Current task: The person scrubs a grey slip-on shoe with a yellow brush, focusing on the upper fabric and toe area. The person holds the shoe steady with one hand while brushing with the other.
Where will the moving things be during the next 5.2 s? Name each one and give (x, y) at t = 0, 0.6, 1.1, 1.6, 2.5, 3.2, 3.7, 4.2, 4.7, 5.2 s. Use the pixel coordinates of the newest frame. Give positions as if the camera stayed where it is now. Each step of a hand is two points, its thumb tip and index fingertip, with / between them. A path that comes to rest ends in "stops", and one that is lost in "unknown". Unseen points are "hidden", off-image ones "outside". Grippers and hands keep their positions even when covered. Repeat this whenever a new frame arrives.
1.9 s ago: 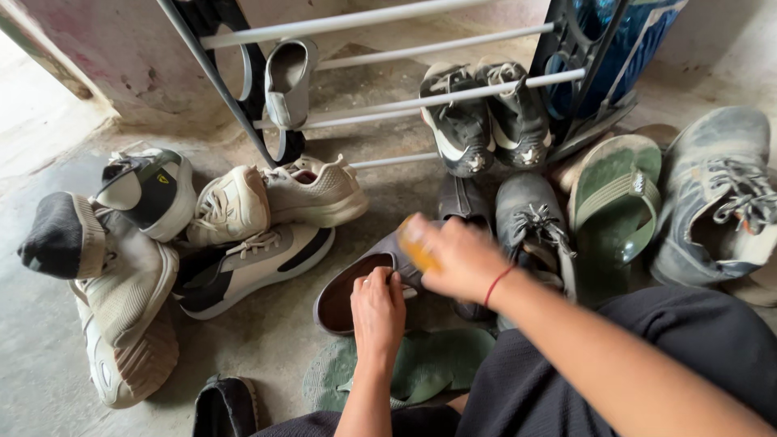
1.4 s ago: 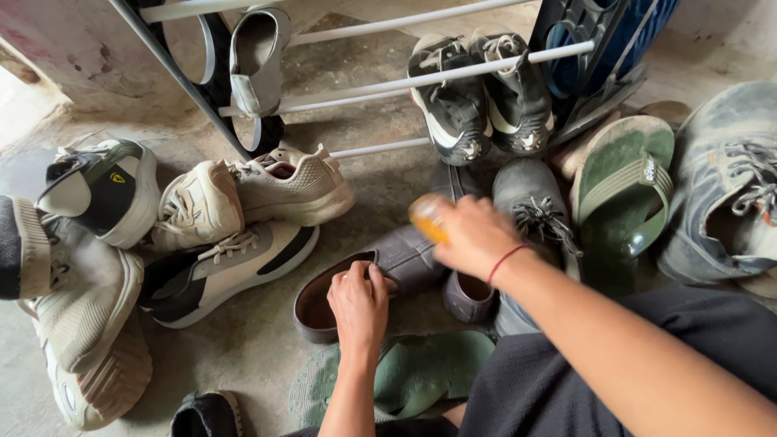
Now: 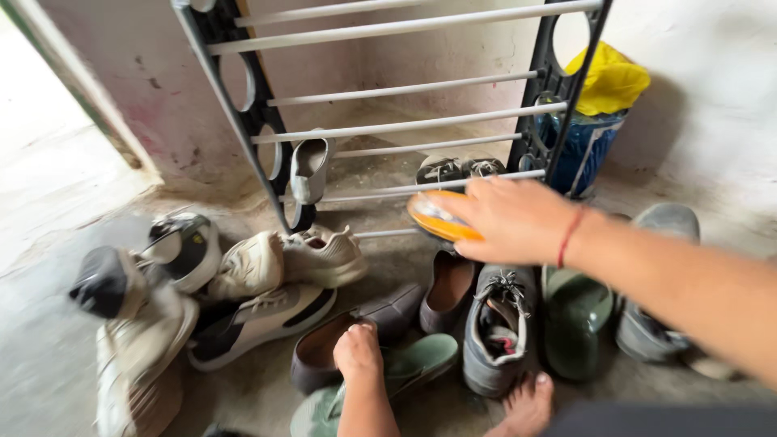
yellow shoe brush: (452, 217) (435, 346) (382, 286) (406, 336) (424, 292) (410, 308) (414, 305) (432, 274) (437, 280) (428, 300)
grey slip-on shoe: (359, 331) (352, 347) (345, 360) (338, 400) (371, 356) (386, 333) stops
left hand: (363, 340)/(363, 342) (383, 395)/(380, 391) (387, 388)/(360, 367) (364, 359)/(337, 367) (374, 348)/(382, 355) (395, 319)/(388, 316) (393, 317)/(385, 313) (392, 317)/(381, 314) (392, 319)/(386, 313) (386, 320)/(384, 315)
right hand: (461, 254)/(424, 201) (469, 361)/(421, 351) (409, 299)/(391, 281) (411, 356)/(393, 324) (432, 321)/(414, 256) (416, 328)/(399, 272) (427, 328)/(410, 277) (442, 303)/(438, 257) (442, 313)/(449, 251) (427, 325)/(445, 284)

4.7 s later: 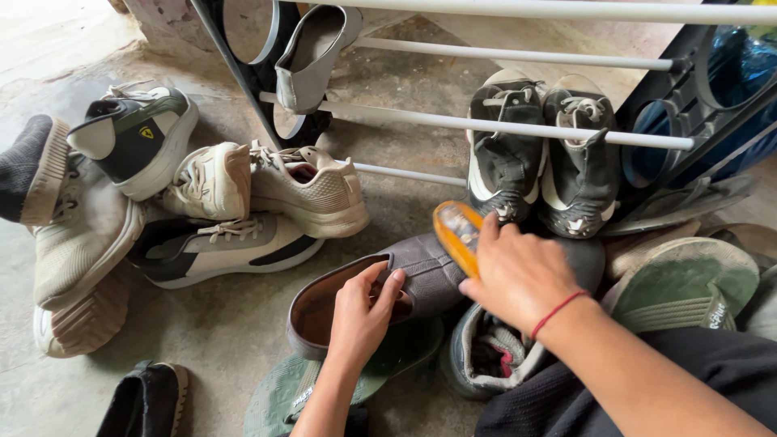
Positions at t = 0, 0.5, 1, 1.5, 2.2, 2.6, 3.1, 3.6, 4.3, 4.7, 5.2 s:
yellow shoe brush: (466, 243) (449, 264) (493, 244) (497, 241) (434, 281) (426, 279) (432, 264) (443, 241) (411, 254) (427, 246) (416, 253)
right hand: (462, 283)/(492, 212) (440, 292)/(476, 251) (468, 268)/(512, 227) (475, 260)/(511, 221) (423, 305)/(454, 255) (422, 305)/(449, 251) (423, 289)/(452, 244) (435, 276)/(466, 238) (417, 282)/(453, 245) (429, 282)/(466, 239) (425, 285)/(457, 244)

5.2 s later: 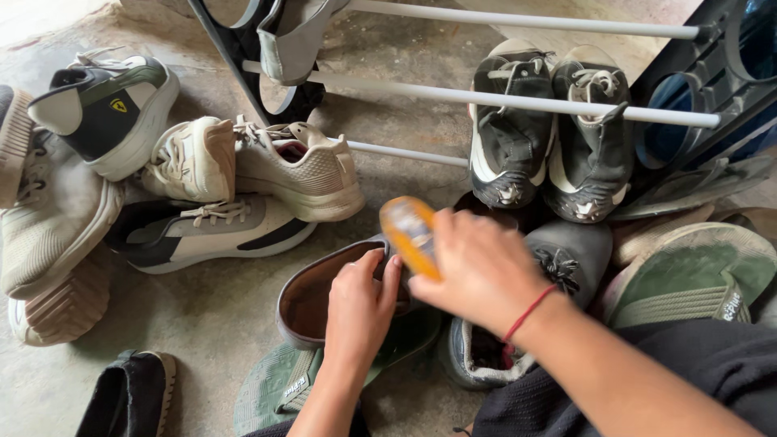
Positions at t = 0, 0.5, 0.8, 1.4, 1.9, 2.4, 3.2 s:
yellow shoe brush: (415, 242) (418, 239) (482, 208) (435, 232) (416, 239) (410, 261) (469, 227)
left hand: (400, 259)/(385, 253) (393, 258)/(345, 232) (385, 259)/(352, 244) (373, 258)/(351, 250) (368, 274)/(350, 243) (374, 285)/(351, 245) (387, 278)/(356, 242)
right hand: (424, 277)/(459, 233) (420, 274)/(413, 205) (474, 244)/(476, 177) (442, 273)/(469, 225) (437, 278)/(448, 221) (462, 269)/(418, 221) (480, 261)/(449, 196)

